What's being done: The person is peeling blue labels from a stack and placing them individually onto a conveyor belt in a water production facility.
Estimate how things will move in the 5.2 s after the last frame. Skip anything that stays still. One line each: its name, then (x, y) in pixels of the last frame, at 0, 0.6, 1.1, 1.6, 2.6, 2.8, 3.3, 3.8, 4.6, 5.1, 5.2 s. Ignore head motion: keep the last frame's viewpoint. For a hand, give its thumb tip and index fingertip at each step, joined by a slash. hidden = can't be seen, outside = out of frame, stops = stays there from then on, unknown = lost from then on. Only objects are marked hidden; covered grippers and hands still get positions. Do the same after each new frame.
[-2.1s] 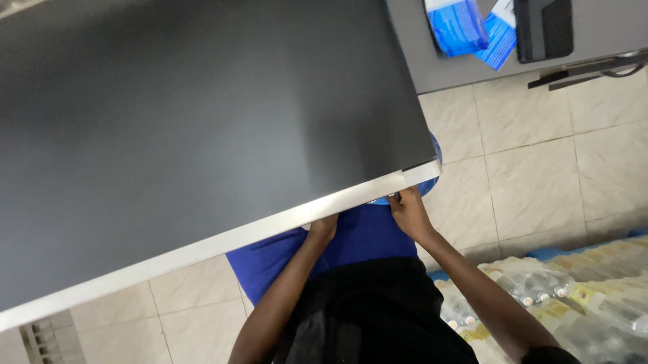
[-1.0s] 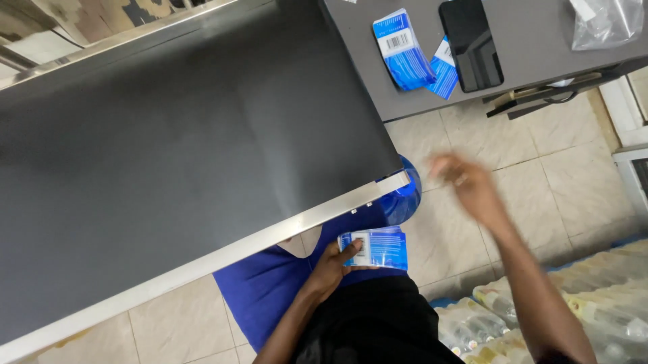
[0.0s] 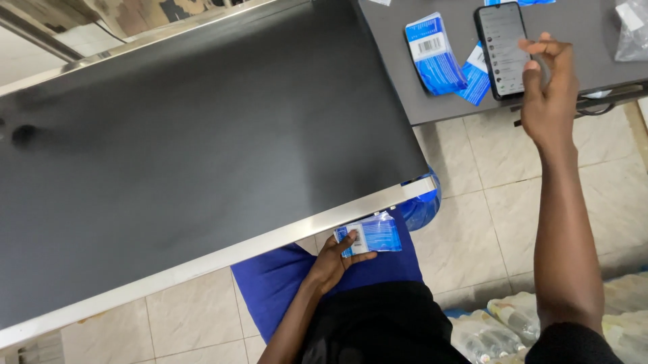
right hand: (533, 60)/(533, 52) (529, 56)/(526, 47) (545, 150)/(543, 151) (521, 152)/(517, 148) (545, 93)/(543, 84) (541, 95)/(540, 84) (535, 85)/(529, 79) (553, 78)/(549, 68) (549, 71)/(550, 66) (403, 229)/(408, 211) (390, 238)/(399, 211)

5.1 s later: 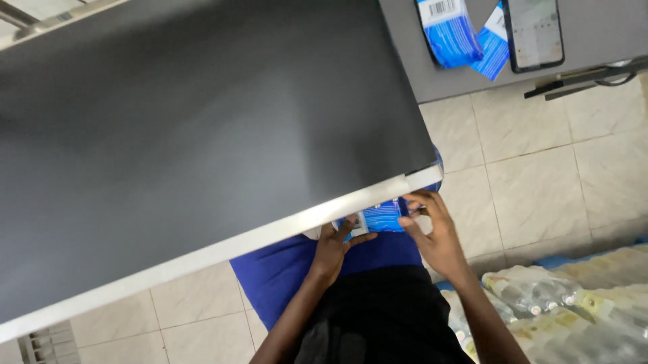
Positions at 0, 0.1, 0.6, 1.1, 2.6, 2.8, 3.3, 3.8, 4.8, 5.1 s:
stack of blue labels: (373, 220) (372, 221) (361, 218) (360, 221) (357, 282) (364, 268) (355, 282) (348, 267) (351, 290) (342, 290)
blue barcode label: hidden hidden hidden hidden hidden hidden (363, 271) (331, 22) (48, 80) (48, 80)
left hand: (357, 224)/(353, 206) (357, 220)/(359, 204) (348, 217)/(352, 209) (347, 214)/(351, 208) (329, 240)/(391, 257) (344, 256)/(391, 273) (343, 265)/(385, 282) (330, 261)/(373, 272) (335, 287)/(389, 290) (326, 286)/(383, 286)
right hand: (404, 217)/(410, 198) (390, 227)/(400, 198) (572, 11)/outside outside (366, 257)/(353, 243) (367, 250)/(357, 222) (386, 258)/(382, 253) outside (384, 268)/(366, 246) (368, 256)/(356, 243)

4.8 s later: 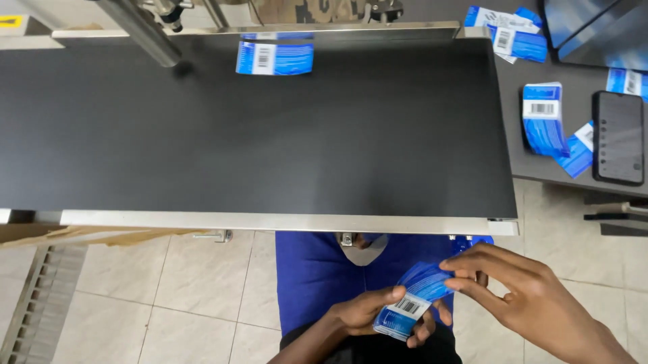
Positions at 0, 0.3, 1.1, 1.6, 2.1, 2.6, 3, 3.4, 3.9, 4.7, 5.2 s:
stack of blue labels: (412, 300) (405, 296) (393, 289) (392, 274) (380, 287) (379, 293) (378, 286) (375, 284) (372, 287) (372, 283) (375, 280)
blue barcode label: hidden hidden (466, 48) (85, 54) (85, 54) (85, 54) (85, 54) hidden hidden hidden hidden
blue barcode label: hidden hidden hidden hidden (404, 256) (450, 50) (393, 58) (393, 58) (393, 58) hidden hidden
blue barcode label: hidden hidden hidden hidden hidden hidden hidden hidden (377, 270) (440, 53) (121, 66)
left hand: (401, 291)/(444, 316) (393, 286)/(440, 311) (374, 281)/(422, 305) (373, 268)/(424, 291) (369, 272)/(420, 289) (365, 278)/(414, 297) (362, 273)/(411, 293) (359, 274)/(415, 286) (361, 276)/(414, 288) (357, 273)/(406, 288) (359, 270)/(413, 285)
right hand: (452, 289)/(439, 266) (443, 272)/(433, 258) (492, 32)/(499, 14) (436, 221)/(425, 193) (443, 229)/(436, 217) (489, 34)/(489, 17) (472, 48)/(469, 44) (406, 243)/(389, 221) (415, 232)/(411, 229) (479, 39)/(482, 35) (395, 250)/(379, 233)

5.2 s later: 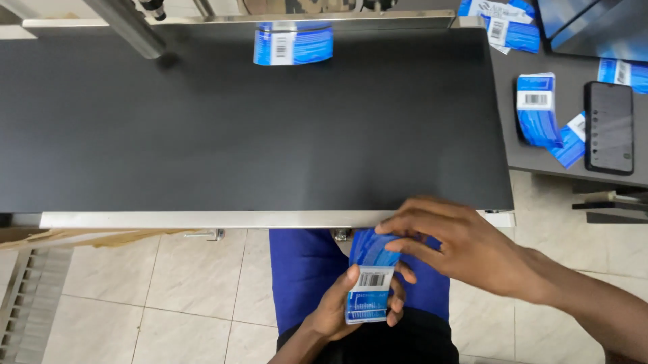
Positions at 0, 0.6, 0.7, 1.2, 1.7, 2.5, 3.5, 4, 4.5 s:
stack of blue labels: (373, 277) (363, 284) (362, 281) (362, 280) (369, 277) (284, 302) (212, 303) (253, 309) (356, 285)
blue barcode label: hidden (384, 244) (395, 212) (434, 40) (336, 45) (336, 45) outside hidden hidden
left hand: (356, 267)/(410, 280) (350, 269)/(403, 278) (347, 266)/(400, 275) (346, 266)/(399, 279) (352, 264)/(406, 278) (263, 297)/(320, 292) (189, 300)/(224, 273) (225, 306)/(283, 302) (341, 272)/(394, 282)
right hand: (392, 246)/(376, 230) (405, 199)/(397, 196) (418, 162)/(409, 159) (476, 28)/(479, 14) (404, 215)/(395, 196) (69, 125)/(51, 124) outside/(1, 102) (261, 268)/(234, 248) (404, 158)/(398, 153)

